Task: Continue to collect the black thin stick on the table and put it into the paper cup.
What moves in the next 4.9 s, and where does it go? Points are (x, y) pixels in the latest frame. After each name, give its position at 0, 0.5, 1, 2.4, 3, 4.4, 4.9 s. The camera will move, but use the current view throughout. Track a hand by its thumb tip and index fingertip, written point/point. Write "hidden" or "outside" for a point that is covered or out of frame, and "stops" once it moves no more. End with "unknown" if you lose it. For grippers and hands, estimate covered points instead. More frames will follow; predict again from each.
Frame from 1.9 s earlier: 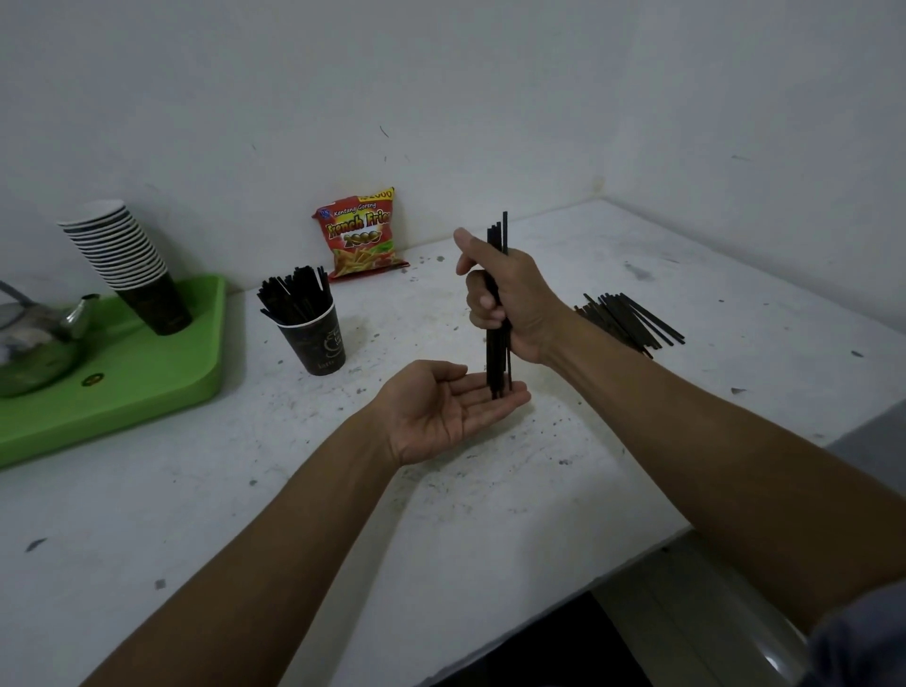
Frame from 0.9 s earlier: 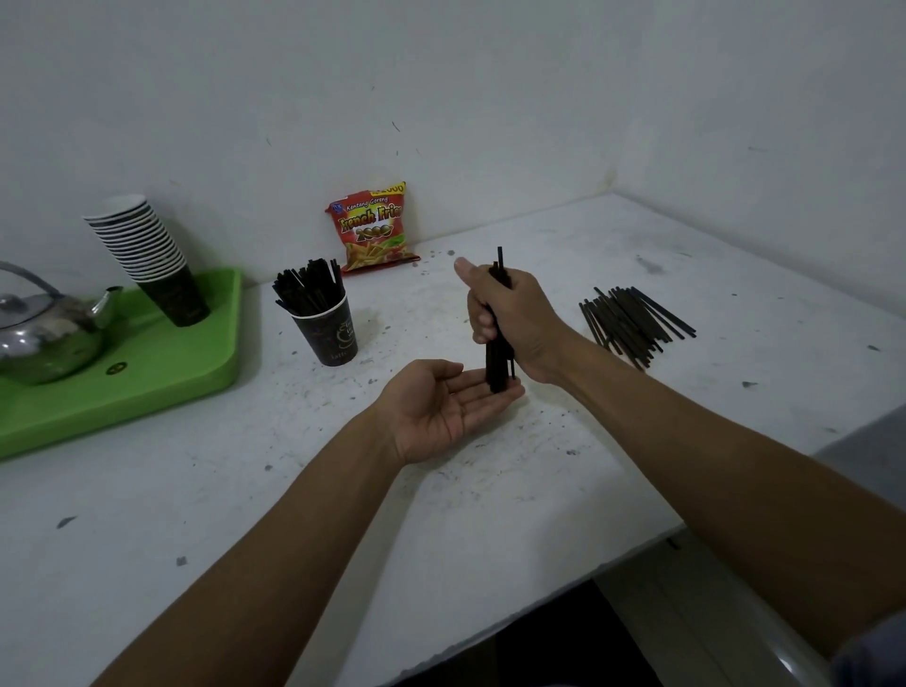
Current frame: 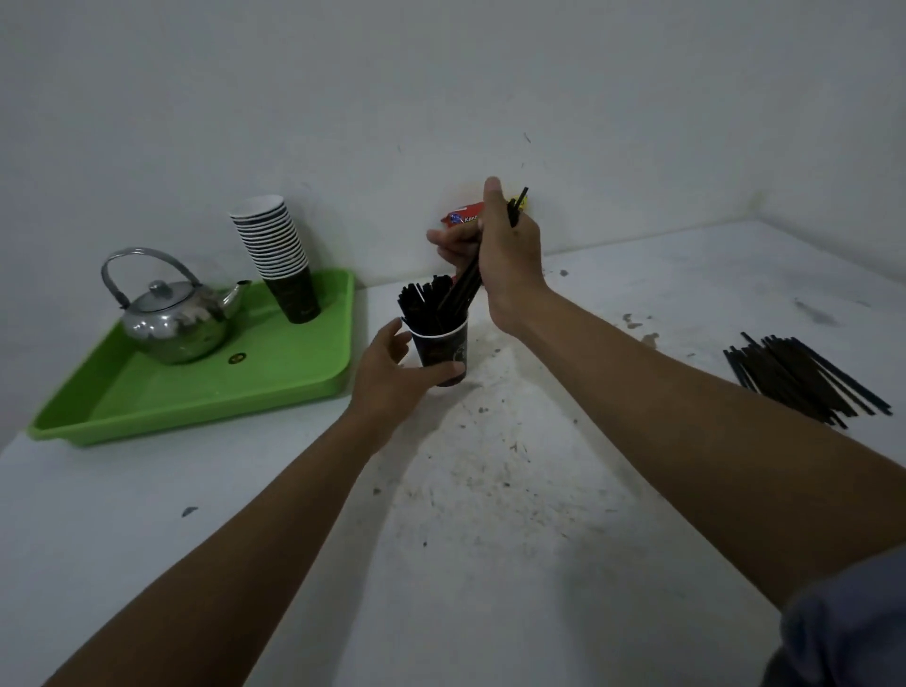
bundle of thin black sticks: (474, 265) (446, 292) (447, 295) hidden hidden hidden hidden
bundle of thin black sticks: (790, 380) (790, 380) (790, 380) (790, 380) (765, 378) (761, 375) (762, 311)
left hand: (466, 361)/(403, 319) (457, 358)/(438, 325) (458, 360)/(438, 322) (665, 335)/(644, 285) (686, 391)/(660, 359) (686, 391)/(658, 360) (672, 374)/(673, 369)
right hand: (491, 187)/(450, 236) (429, 247)/(408, 270) (434, 231)/(429, 234) (728, 319)/(745, 294) (740, 383)/(748, 369) (758, 371)/(749, 368) (741, 281)/(711, 288)

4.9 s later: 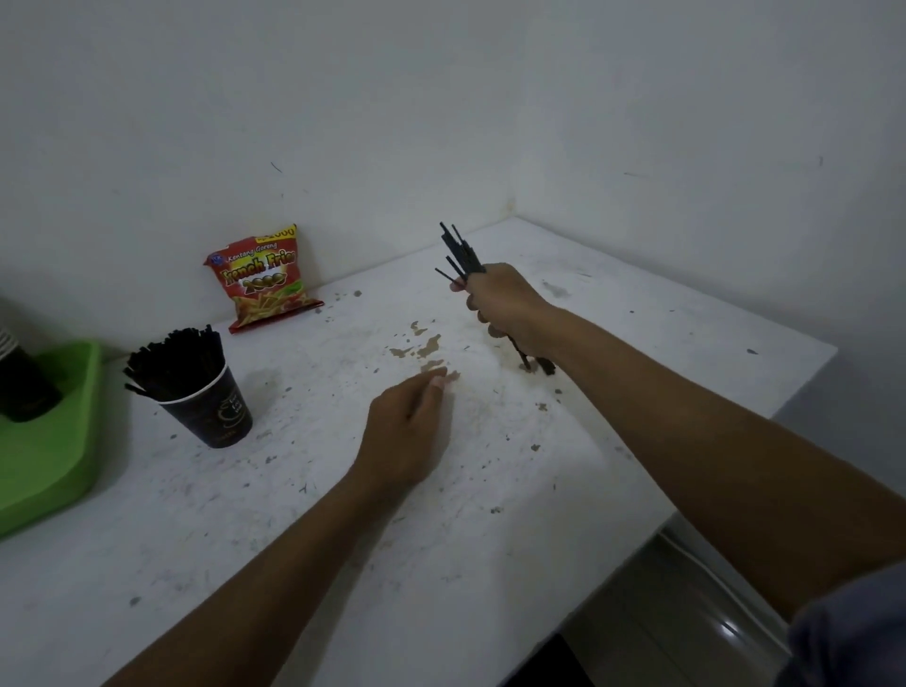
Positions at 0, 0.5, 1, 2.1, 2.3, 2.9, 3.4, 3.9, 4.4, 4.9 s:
bundle of thin black sticks: (494, 302) (409, 321) (400, 351) (355, 361) (278, 332) (184, 307) (178, 324) (171, 337) hidden hidden
left hand: (436, 374)/(444, 367) (392, 402)/(438, 412) (383, 412)/(429, 423) (317, 426)/(364, 436) (227, 437)/(249, 450) (232, 406)/(190, 373) (229, 405)/(190, 372) (229, 407)/(192, 373) (229, 406)/(194, 371) (196, 390)/(96, 338)
right hand: (474, 279)/(457, 288) (365, 280)/(400, 323) (361, 300)/(374, 354) (310, 306)/(354, 340) (254, 259)/(280, 310) (163, 249)/(152, 301) (156, 273)/(141, 323) (121, 264)/(136, 283) (160, 318)/(145, 345) (189, 300)/(185, 275)

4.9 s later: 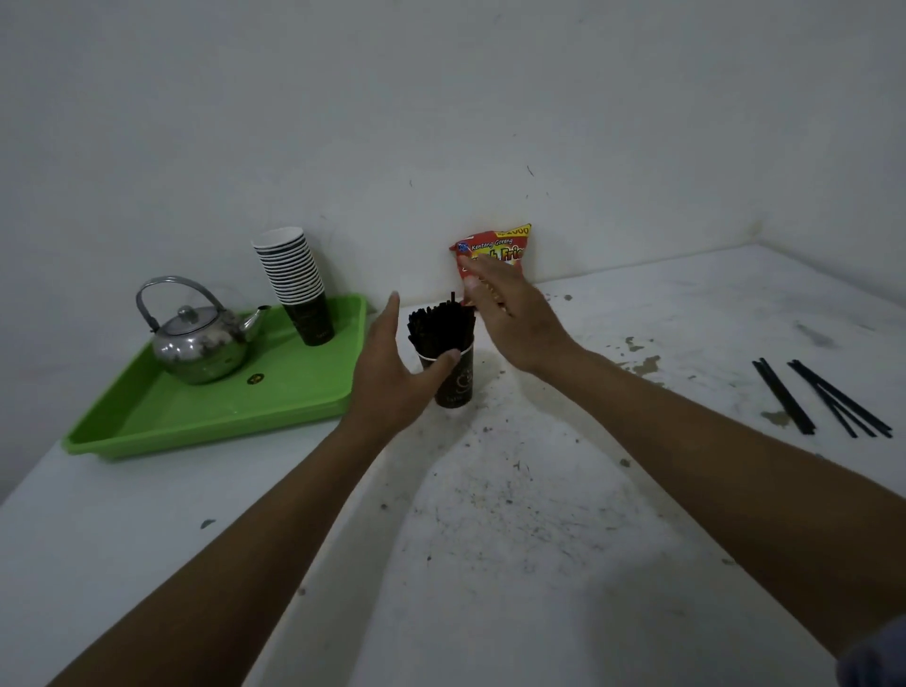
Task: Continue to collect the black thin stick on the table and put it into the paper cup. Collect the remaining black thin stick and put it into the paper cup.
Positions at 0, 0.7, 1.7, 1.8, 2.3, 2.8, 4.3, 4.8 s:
small bunch of thin black sticks: (815, 397) (815, 397) (818, 396) (819, 395) (816, 382) (791, 366) (588, 305) (489, 264)
left hand: (453, 353)/(392, 295) (702, 368)/(681, 317) (742, 415)/(704, 369) (742, 415)/(704, 369) (742, 416)/(702, 368) (739, 409)/(703, 372) (517, 397)/(541, 414) (457, 379)/(411, 338)
right hand: (470, 278)/(462, 256) (759, 367)/(819, 330) (804, 403)/(816, 390) (813, 399)/(820, 400) (805, 374)/(818, 396) (763, 364)/(787, 389) (568, 254)/(582, 303) (479, 227)/(450, 275)

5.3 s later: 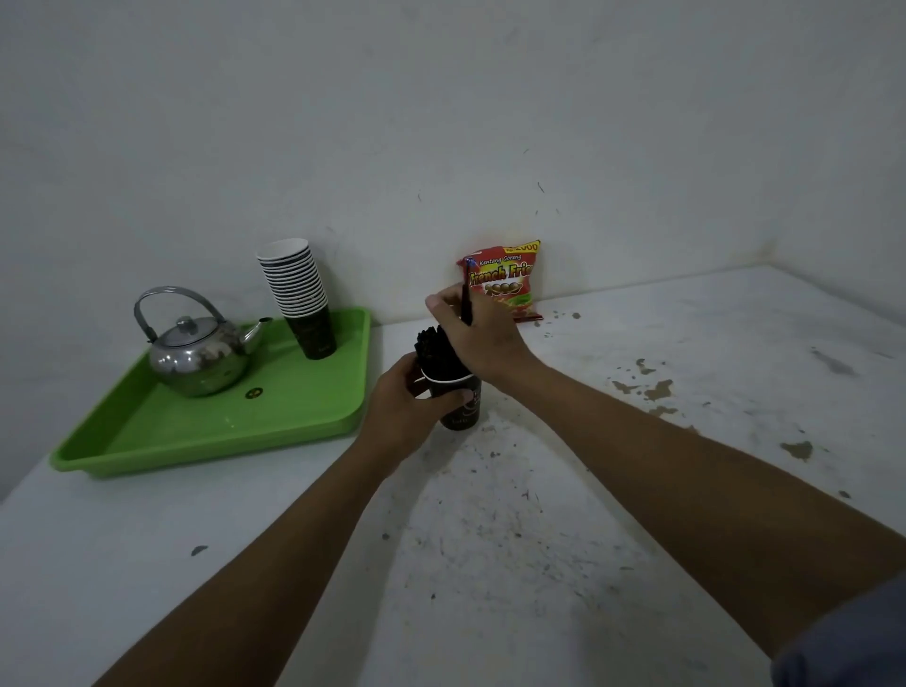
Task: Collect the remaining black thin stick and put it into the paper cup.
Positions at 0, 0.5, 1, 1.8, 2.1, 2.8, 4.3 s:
dark paper cup: (454, 399) (454, 399) (454, 399) (454, 399) (454, 399) (454, 400) (410, 311)
left hand: (466, 394)/(442, 355) (464, 395)/(440, 356) (462, 396)/(443, 350) (431, 341)/(427, 320) (433, 344)/(426, 321) (407, 381)/(412, 367) (387, 306)/(389, 300)
right hand: (430, 297)/(432, 311) (444, 293)/(434, 277) (445, 334)/(435, 315) (458, 354)/(458, 330) (462, 344)/(460, 315) (462, 408)/(488, 345) (412, 313)/(420, 283)

